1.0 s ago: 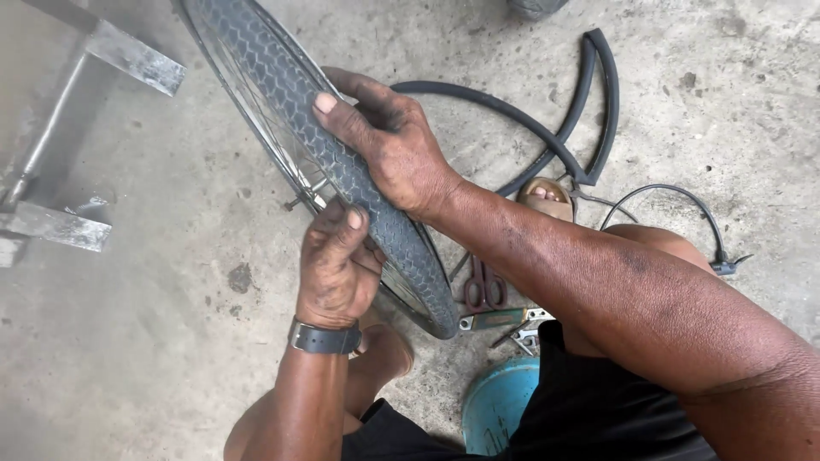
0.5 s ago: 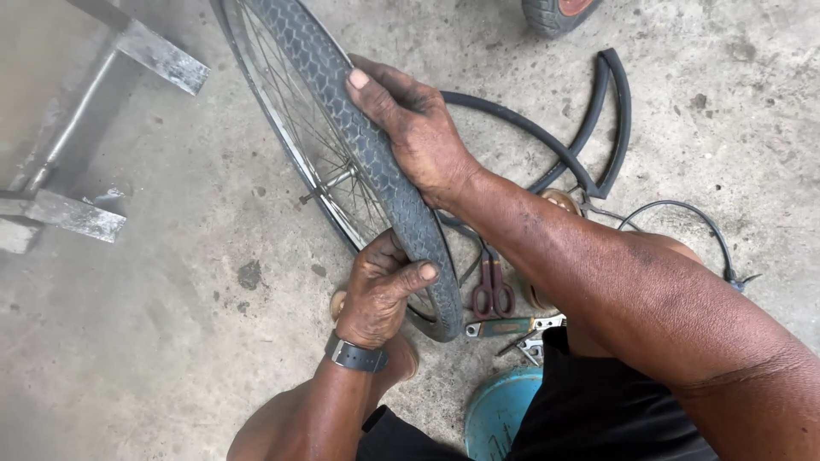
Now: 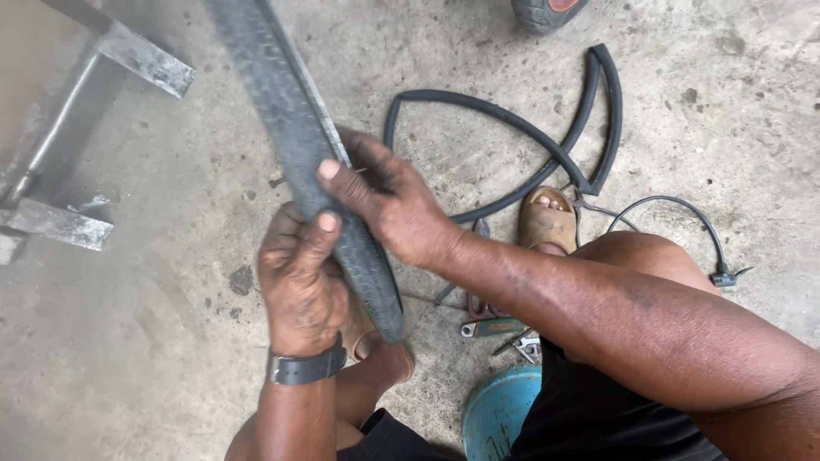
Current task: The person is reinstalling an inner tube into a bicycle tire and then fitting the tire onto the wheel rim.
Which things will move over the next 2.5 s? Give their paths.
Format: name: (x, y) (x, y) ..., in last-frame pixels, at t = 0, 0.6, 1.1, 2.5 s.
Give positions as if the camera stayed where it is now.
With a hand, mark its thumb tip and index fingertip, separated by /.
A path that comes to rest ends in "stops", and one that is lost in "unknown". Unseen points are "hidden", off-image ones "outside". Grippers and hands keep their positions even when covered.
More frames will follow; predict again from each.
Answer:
spoked bicycle wheel with black tire: (307, 151) (322, 170) (337, 161) (327, 173)
left hand: (328, 219)/(322, 205) (353, 248)/(362, 223) (407, 282)/(397, 251) (318, 186)/(330, 184)
right hand: (325, 166)/(314, 135) (316, 130)/(313, 90) (322, 72)/(306, 47) (355, 156)/(337, 137)

